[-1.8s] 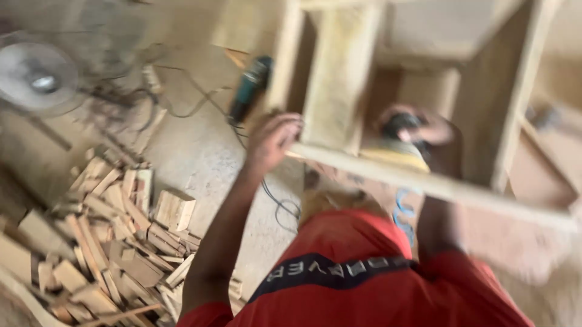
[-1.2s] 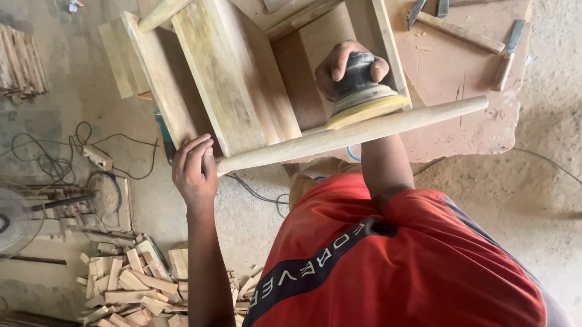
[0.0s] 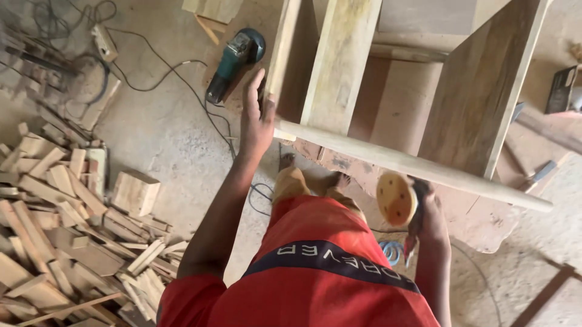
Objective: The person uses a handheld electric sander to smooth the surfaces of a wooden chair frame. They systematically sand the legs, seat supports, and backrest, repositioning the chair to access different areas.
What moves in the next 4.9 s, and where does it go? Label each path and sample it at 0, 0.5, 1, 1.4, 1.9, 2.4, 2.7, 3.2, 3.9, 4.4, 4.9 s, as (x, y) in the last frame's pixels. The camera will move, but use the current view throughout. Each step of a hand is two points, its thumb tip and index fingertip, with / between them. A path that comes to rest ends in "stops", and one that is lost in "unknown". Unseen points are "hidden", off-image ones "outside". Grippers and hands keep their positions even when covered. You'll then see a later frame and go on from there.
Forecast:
orbital sander with yellow pad: (404, 201) (462, 171) (276, 90) (285, 55) (279, 18) (263, 67) (289, 16) (274, 42) (293, 36) (283, 25) (283, 18)
wooden chair frame: (391, 82) (384, 80) (370, 87) (375, 100) (362, 105) (352, 83) (335, 92) (347, 85) (356, 96) (351, 101) (349, 100)
left hand: (270, 98)/(263, 74) (294, 133)/(282, 89) (291, 166)/(297, 118) (296, 184)/(288, 132) (294, 167)/(285, 134) (290, 159)/(284, 128) (284, 146)/(278, 126) (289, 163)/(286, 130) (294, 158)/(287, 133) (292, 152)/(288, 132) (294, 153)/(287, 131)
right hand: (433, 192)/(415, 176) (466, 168)/(485, 149) (273, 106)/(291, 67) (282, 61)/(301, 30) (275, 20)/outside (259, 77)/(274, 43) (285, 16)/outside (271, 45)/(286, 16) (288, 32)/(311, 13) (280, 27)/outside (278, 19)/outside

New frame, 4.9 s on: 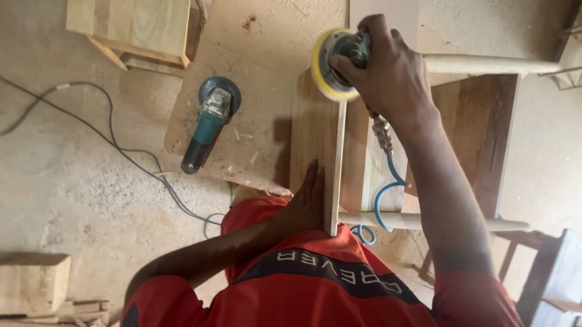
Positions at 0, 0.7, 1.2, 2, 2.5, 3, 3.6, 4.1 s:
orbital sander with yellow pad: (343, 62) (366, 56) (353, 169) (356, 154) (354, 171) (359, 166) (350, 174) (338, 197)
wooden chair frame: (400, 150) (397, 145) (411, 148) (418, 157) (412, 153) (407, 146) (401, 146) (405, 149)
left hand: (328, 197)/(325, 179) (331, 204)/(325, 179) (331, 201)/(327, 172) (326, 201)/(333, 177) (328, 182)/(330, 168) (319, 181)/(319, 168) (313, 184)/(317, 162) (323, 190)/(319, 167)
right hand: (338, 63)/(366, 36) (367, 50)/(382, 34) (350, 178)/(370, 153) (349, 171)/(377, 140) (347, 180)/(372, 155) (346, 174)/(375, 140) (347, 184)/(372, 151) (338, 215)/(357, 175)

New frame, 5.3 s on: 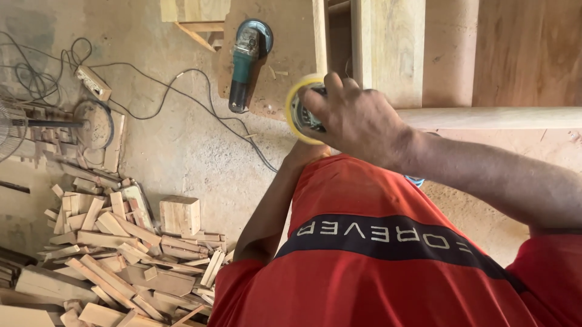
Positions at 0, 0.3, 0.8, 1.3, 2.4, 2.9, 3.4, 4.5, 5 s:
orbital sander with yellow pad: (311, 109) (311, 38) (309, 55) outside outside (293, 13) (333, 21) outside (324, 100)
wooden chair frame: (441, 56) (441, 58) (442, 41) (446, 42) (444, 49) (438, 56) (457, 48) (460, 47) (455, 65)
left hand: (337, 128)/(342, 113) (340, 125)/(330, 95) (344, 133)/(334, 103) (349, 158)/(326, 100) (351, 152)/(328, 106) (343, 140)/(346, 121) (357, 170)/(341, 111) (321, 143)/(307, 101) (358, 153)/(345, 110)
right hand: (324, 116)/(308, 95) (307, 55)/(318, 6) (306, 69)/(322, 25) outside (283, 11)/outside (287, 16)/outside (329, 30)/outside outside (319, 115)/(343, 69)

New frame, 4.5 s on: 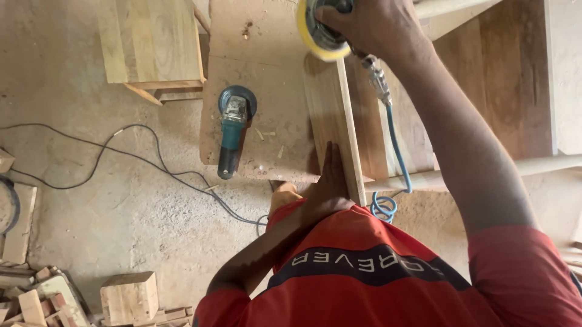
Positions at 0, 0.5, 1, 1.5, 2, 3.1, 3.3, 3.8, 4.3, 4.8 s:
orbital sander with yellow pad: (326, 25) (358, 165) (368, 132) (354, 179) (360, 189) (457, 185) (503, 173) (542, 140) (533, 75) (525, 36)
wooden chair frame: (427, 100) (429, 115) (422, 120) (406, 132) (400, 137) (408, 131) (415, 121) (425, 98) (433, 98) (428, 96)
left hand: (313, 185)/(293, 146) (354, 192)/(336, 154) (352, 194)/(338, 161) (338, 197)/(340, 184) (342, 197)/(339, 169) (347, 192)/(311, 142) (347, 171)/(324, 130) (437, 174)/(433, 146) (440, 159)/(435, 143) (437, 164)/(435, 152)
right hand: (321, 22)/outside (353, 178)/(374, 138) (372, 127)/(380, 112) (350, 198)/(371, 161) (360, 210)/(371, 180) (444, 196)/(475, 175) (486, 184)/(525, 168) (540, 147)/(563, 123) (530, 88)/(548, 56) (522, 41)/(540, 8)

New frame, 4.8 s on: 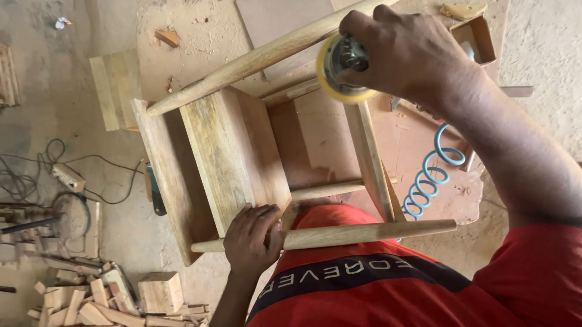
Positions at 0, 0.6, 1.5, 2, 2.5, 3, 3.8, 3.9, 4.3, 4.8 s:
orbital sander with yellow pad: (346, 66) (359, 71) (374, 99) (344, 67) (372, 149) (375, 162) (380, 183) (385, 195) (378, 198) (391, 181)
right hand: (343, 75)/(354, 27) (360, 80)/(374, 32) (379, 104)/(390, 68) (336, 72)/(357, 29) (369, 163)/(377, 124) unknown

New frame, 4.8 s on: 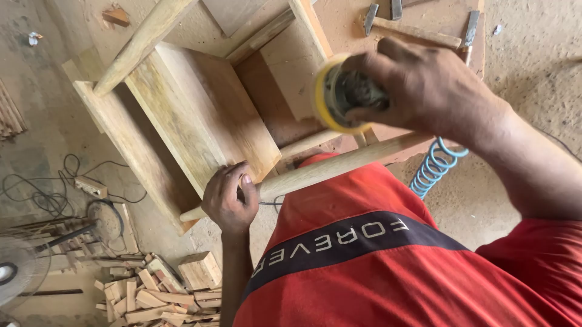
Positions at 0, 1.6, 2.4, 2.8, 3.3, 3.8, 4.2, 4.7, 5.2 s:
orbital sander with yellow pad: (348, 94) (296, 4) outside (321, 90) outside outside (320, 58) (298, 22) (307, 79)
wooden chair frame: (235, 104) (235, 103) (232, 102) (224, 103) (227, 106) (226, 114) (222, 113) (213, 109) (203, 107)
left hand: (244, 171)/(243, 162) (247, 168)/(250, 161) (241, 170)/(244, 163) (237, 170)/(240, 163) (239, 174)/(241, 167) (240, 172)/(241, 170) (239, 159)/(241, 158) (233, 152)/(232, 146) (227, 154)/(228, 149)
right hand: (354, 118)/(353, 70) (289, 12)/outside (284, 2)/outside (331, 107)/(322, 71) (297, 7)/outside outside (325, 71)/(325, 27) (299, 29)/outside (306, 101)/(303, 54)

